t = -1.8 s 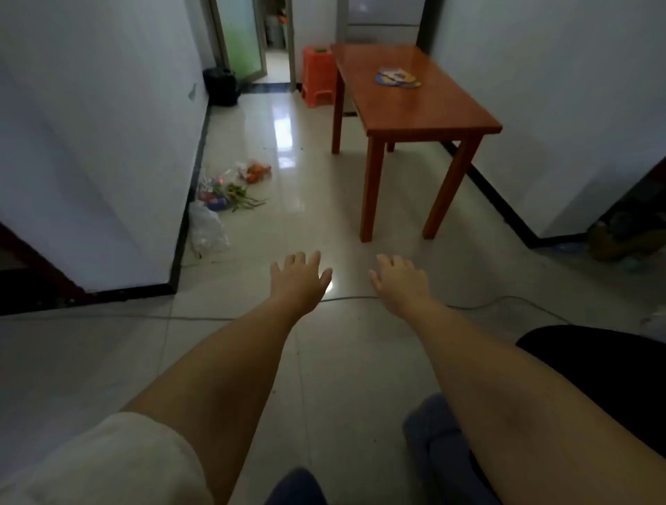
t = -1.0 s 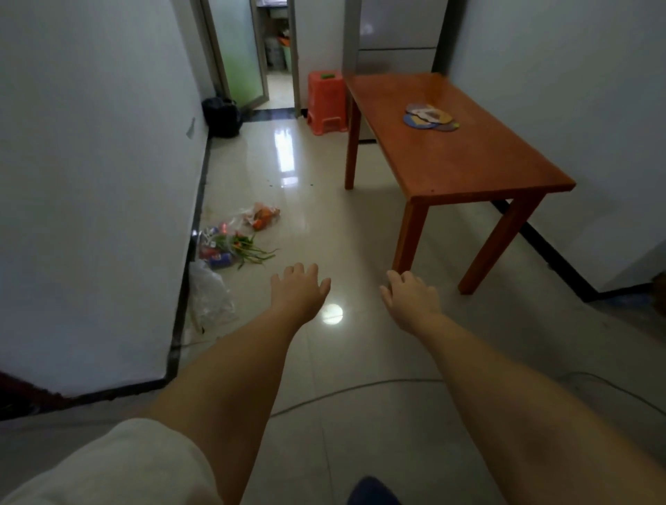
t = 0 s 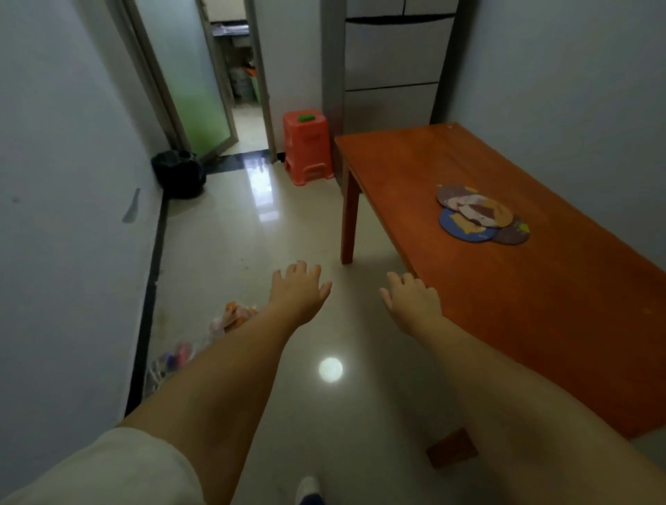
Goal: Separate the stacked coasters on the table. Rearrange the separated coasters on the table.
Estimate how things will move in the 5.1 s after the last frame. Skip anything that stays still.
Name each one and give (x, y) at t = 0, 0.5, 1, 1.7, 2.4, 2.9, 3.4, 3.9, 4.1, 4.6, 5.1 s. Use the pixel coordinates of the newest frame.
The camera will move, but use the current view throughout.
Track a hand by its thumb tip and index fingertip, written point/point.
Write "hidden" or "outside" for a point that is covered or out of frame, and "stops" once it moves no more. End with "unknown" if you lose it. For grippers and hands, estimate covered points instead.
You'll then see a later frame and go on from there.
orange cat "Meow" coaster: (483, 210) (483, 210) (483, 210) (482, 209) (397, 161) (392, 164) stops
purple coaster with pink bear and balloon: (456, 197) (456, 197) (456, 197) (456, 197) (456, 197) (456, 197) (461, 199) (463, 195) (480, 207) (480, 276) (479, 283)
left hand: (327, 281)/(313, 271) (409, 194)/(400, 188) (460, 197)/(457, 194) (465, 199)/(463, 192) (385, 155)/(386, 146) (393, 159)/(391, 154) (445, 187)/(446, 188) (450, 187)/(450, 181) (468, 198)/(465, 188) (473, 258)/(469, 247) (470, 240)/(474, 236)
right hand: (383, 288)/(390, 277) (446, 211)/(456, 205) (495, 214)/(508, 214) (505, 228)/(507, 217) (415, 171)/(416, 166) (415, 173)/(426, 179) (485, 209)/(494, 219) (485, 209)/(486, 210) (507, 223)/(507, 225) (506, 301)/(505, 306) (512, 277)/(522, 283)

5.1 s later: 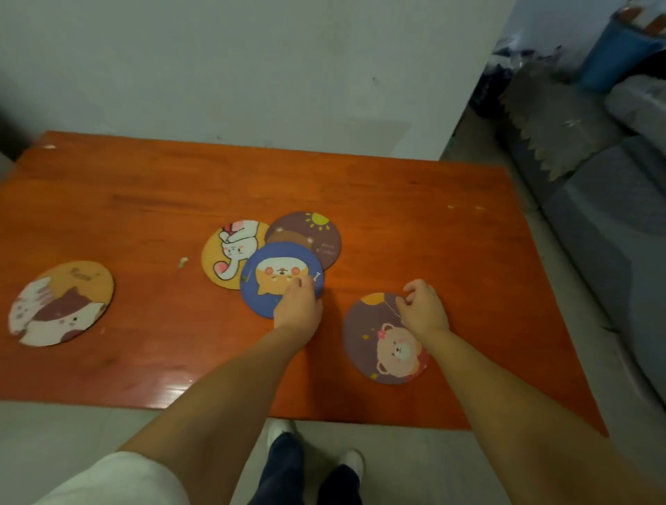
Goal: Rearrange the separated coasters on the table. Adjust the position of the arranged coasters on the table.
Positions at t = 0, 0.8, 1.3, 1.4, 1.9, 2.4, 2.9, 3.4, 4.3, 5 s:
blue shiba dog coaster: (281, 279) (279, 280) (399, 276) (457, 295) (630, 333) (609, 239) (504, 241) (500, 262) (492, 249) (492, 249)
left hand: (318, 297)/(308, 283) (246, 276)/(237, 275) (360, 257)/(357, 261) (412, 269)/(412, 275) (560, 299)/(572, 309) (554, 229)/(566, 233) (470, 269)/(483, 268) (474, 292)/(465, 299) (444, 117)/(446, 124) (362, 111)/(364, 117)
right hand: (398, 296)/(404, 289) (322, 274)/(322, 276) (443, 275)/(443, 273) (501, 298)/(503, 295) (662, 331)/outside (627, 230)/(624, 231) (481, 220)/(480, 221) (475, 236)/(472, 232) (466, 88)/(461, 91) (366, 72)/(365, 78)

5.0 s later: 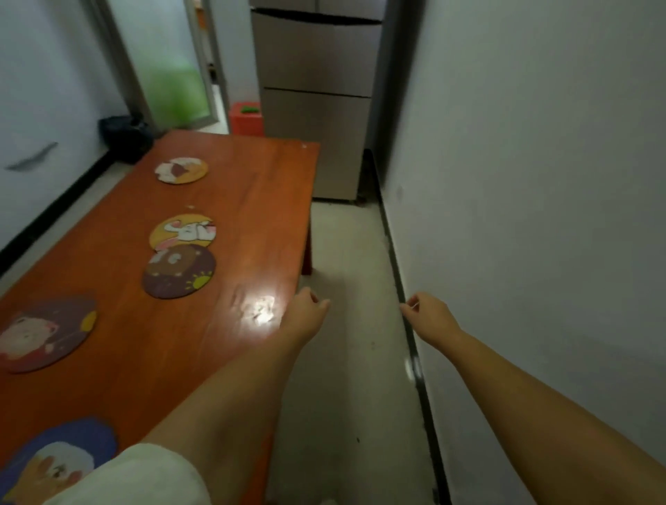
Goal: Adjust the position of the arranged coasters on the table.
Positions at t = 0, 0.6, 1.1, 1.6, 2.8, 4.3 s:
brown bear and sun coaster: (179, 271) (179, 271) (187, 269) (184, 271) (230, 345) (230, 345)
yellow rabbit coaster: (183, 232) (183, 232) (183, 232) (183, 232) (183, 232) (244, 203)
left hand: (328, 301)/(319, 304) (177, 284)/(173, 293) (154, 289)/(151, 301) (155, 292)/(155, 288) (177, 344)/(163, 353) (226, 219)/(226, 217)
right hand: (401, 303)/(407, 310) (235, 245)/(244, 246) (203, 248)/(212, 246) (195, 250)/(198, 251) (215, 279)/(219, 279) (243, 187)/(245, 184)

